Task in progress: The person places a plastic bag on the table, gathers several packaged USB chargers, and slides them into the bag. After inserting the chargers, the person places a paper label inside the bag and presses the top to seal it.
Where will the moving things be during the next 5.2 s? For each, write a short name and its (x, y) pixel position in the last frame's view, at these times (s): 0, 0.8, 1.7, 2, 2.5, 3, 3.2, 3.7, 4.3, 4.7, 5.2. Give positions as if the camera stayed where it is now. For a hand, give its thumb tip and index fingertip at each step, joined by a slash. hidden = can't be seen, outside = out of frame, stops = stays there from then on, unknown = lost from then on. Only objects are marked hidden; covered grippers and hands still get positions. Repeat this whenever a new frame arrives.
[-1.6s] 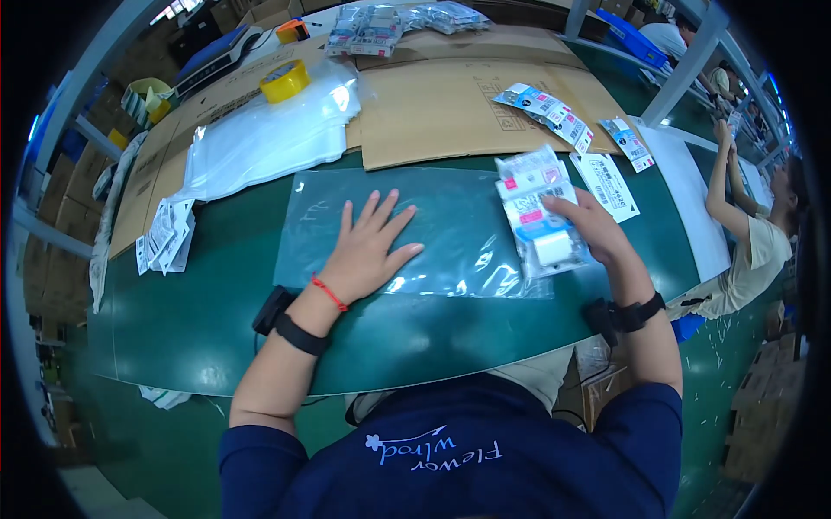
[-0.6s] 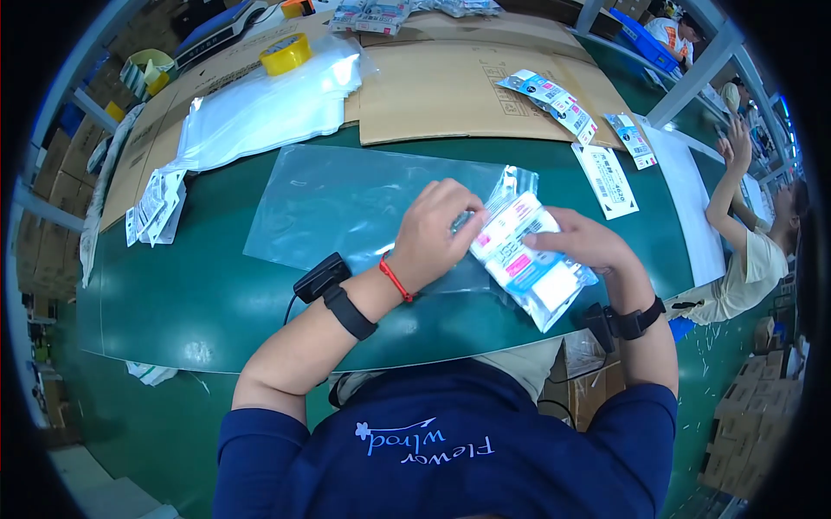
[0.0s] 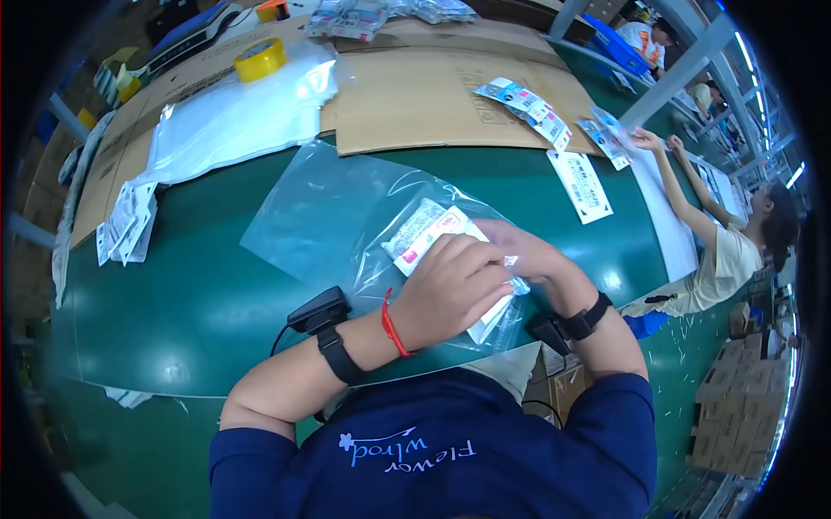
clear plastic zip bag: (383, 240) (411, 236) (402, 250) (439, 260) (443, 248) (434, 250) stops
bunch of packaged USB chargers: (448, 266) (402, 234) (335, 228) (346, 220) stops
bunch of packaged USB chargers: (526, 110) (526, 110) (526, 110) (526, 110) (526, 110) (504, 106) (486, 138) (493, 186) (510, 230) (500, 211) (500, 251)
left hand: (505, 299)/(506, 282) (519, 354)/(529, 344) (527, 399)/(556, 366) (464, 213)/(441, 166) (493, 297)/(496, 246) (483, 253)/(484, 204) (434, 188)/(425, 146) (433, 180)/(470, 182) (478, 241)/(479, 233) (470, 227)/(467, 219) (486, 253)/(480, 230)
right hand: (464, 262)/(445, 244) (429, 214)/(414, 207) (386, 228)/(385, 206) (490, 261)/(472, 231) (569, 145)/(577, 105) (540, 109)/(523, 91) (537, 137)/(519, 116) (574, 173)/(573, 139) (527, 226)/(524, 177) (555, 228)/(536, 179) (516, 246)/(528, 198)

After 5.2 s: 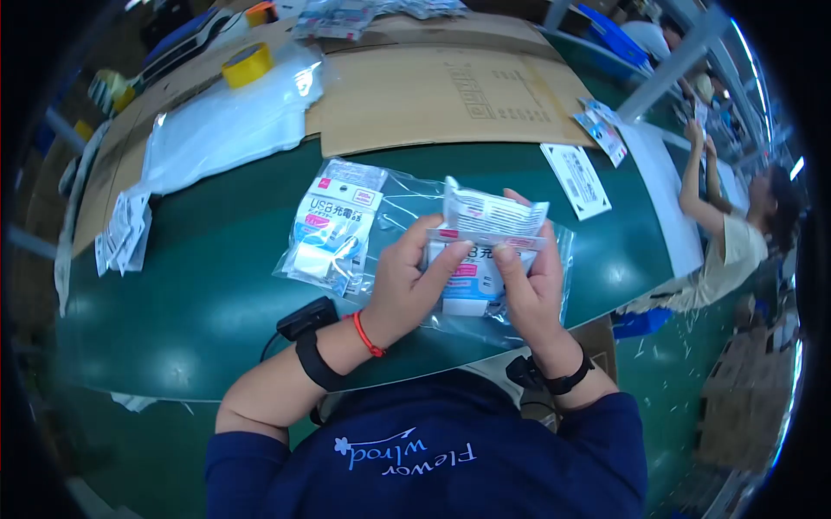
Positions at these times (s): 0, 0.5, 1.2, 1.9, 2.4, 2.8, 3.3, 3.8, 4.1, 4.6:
clear plastic zip bag: (418, 247) (418, 247) (437, 257) (421, 267) (430, 269) (430, 257) (442, 257) (459, 251) stops
bunch of packaged USB chargers: (483, 249) (572, 253) (559, 311) (431, 278) (412, 251) (409, 217) (386, 212) (393, 206) stops
left hand: (467, 253)/(461, 229) (508, 274)/(499, 262) (527, 281)/(525, 277) (545, 348)/(551, 334) (545, 379)/(553, 360) (541, 382)/(543, 367) (521, 329)/(528, 308) (383, 202)/(366, 172) (371, 185)/(370, 182) (368, 182)/(375, 176)
right hand: (498, 245)/(511, 192) (599, 244)/(592, 223) (559, 288)/(547, 258) (435, 256)/(415, 230) (440, 253)/(435, 247) (456, 228)/(439, 228) (432, 220)/(419, 218) (426, 220)/(419, 193) (441, 209)/(430, 201) (427, 206)/(418, 198)

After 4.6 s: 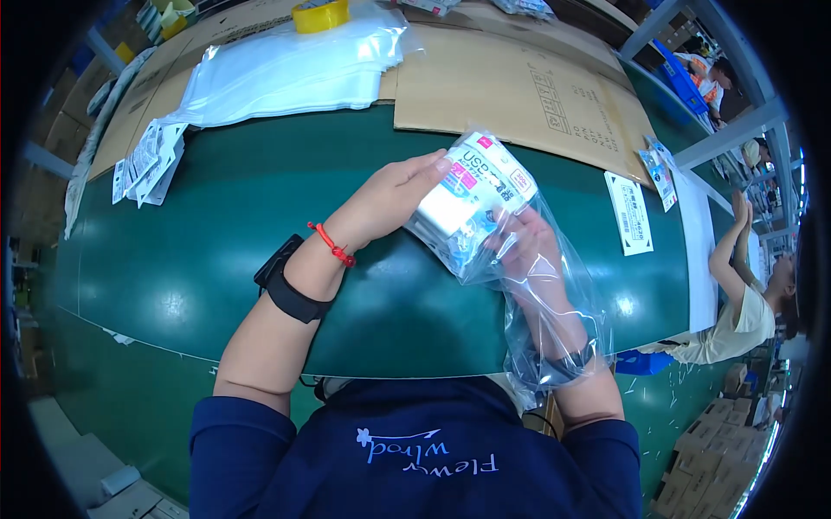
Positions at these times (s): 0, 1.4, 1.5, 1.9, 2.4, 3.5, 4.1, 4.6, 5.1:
clear plastic zip bag: (513, 257) (492, 246) (471, 235) (457, 235) (457, 233) (460, 252) stops
bunch of packaged USB chargers: (470, 201) (427, 173) (400, 173) (360, 182) stops
small bunch of packaged USB chargers: (658, 173) (658, 173) (658, 173) (658, 173) (654, 163) (537, 196) (458, 170) (411, 133) (463, 127)
left hand: (450, 167)/(449, 162) (492, 241)/(504, 183) (461, 228)/(472, 165) (495, 289)/(516, 210) (513, 333)/(542, 276) (515, 254)/(508, 160) (452, 205)/(458, 178) (396, 158)/(408, 140) (416, 157)/(441, 151)
right hand: (501, 209)/(489, 197) (543, 317)/(561, 250) (553, 324)/(574, 258) (558, 316)/(580, 252) (646, 183)/(674, 148) (570, 161)/(555, 130) (559, 204)/(555, 111) (486, 169)/(471, 142) (513, 152)/(500, 120)

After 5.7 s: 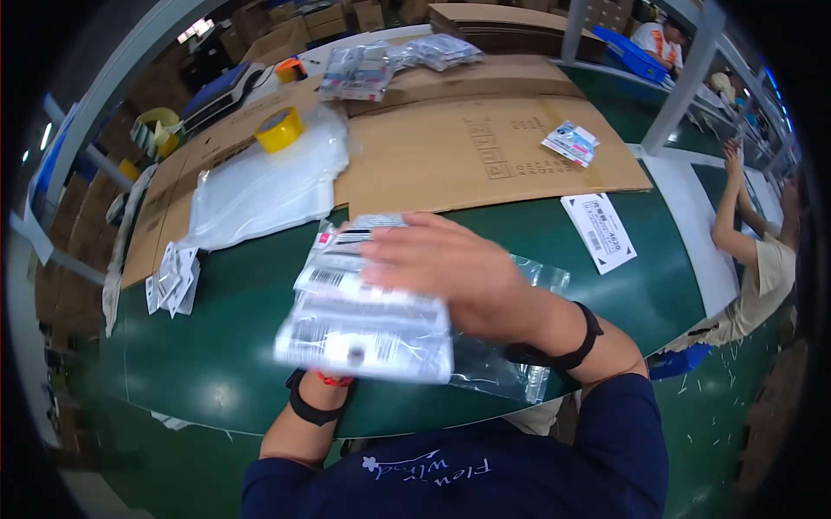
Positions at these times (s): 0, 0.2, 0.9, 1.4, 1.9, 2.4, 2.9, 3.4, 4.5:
clear plastic zip bag: (448, 318) (448, 318) (448, 318) (448, 318) (448, 318) (448, 318) (448, 318) (448, 318) (433, 303)
small bunch of packaged USB chargers: (366, 301) (373, 292) (371, 278) (370, 274) (373, 279) (322, 284) (317, 252) (459, 166) (582, 329)
single packaged USB charger: (570, 143) (570, 143) (570, 143) (546, 163) (548, 167) (379, 245) (360, 281) (488, 199) (596, 342)
left hand: (365, 273)/(354, 234) (318, 266)/(361, 237) (340, 266)/(343, 226) (341, 267)/(339, 221) (338, 268)/(339, 225) (289, 246)/(322, 205) (334, 248)/(322, 206) (366, 274)/(326, 224) (514, 347)/(509, 341)
right hand: (423, 284)/(388, 263) (411, 322)/(367, 320) (576, 177)/(578, 168) (577, 191)/(564, 164) (554, 191)/(550, 164) (455, 297)/(410, 256) (417, 295)/(393, 250) (512, 174)/(492, 152) (604, 328)/(594, 312)

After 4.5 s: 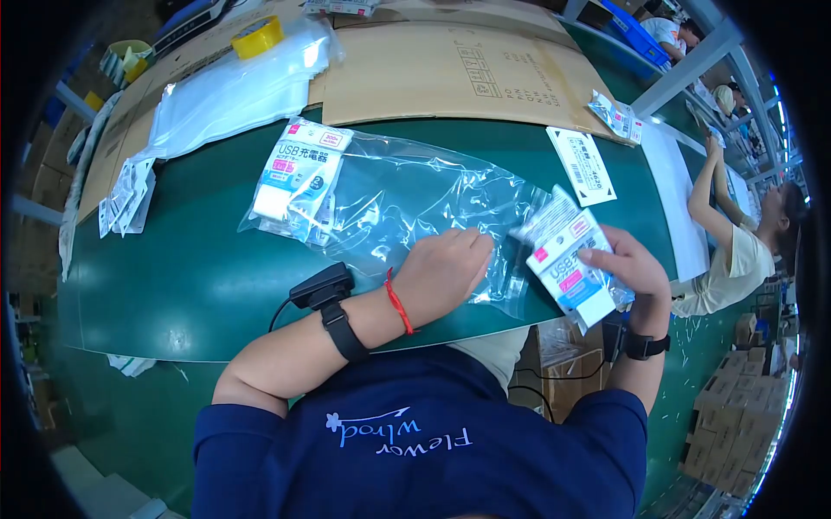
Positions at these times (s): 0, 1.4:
clear plastic zip bag: (400, 214) (377, 219)
small bunch of packaged USB chargers: (565, 247) (455, 223)
single packaged USB charger: (574, 269) (465, 235)
left hand: (488, 264)/(482, 256) (499, 341)/(509, 331)
right hand: (583, 254)/(571, 240) (468, 217)/(456, 219)

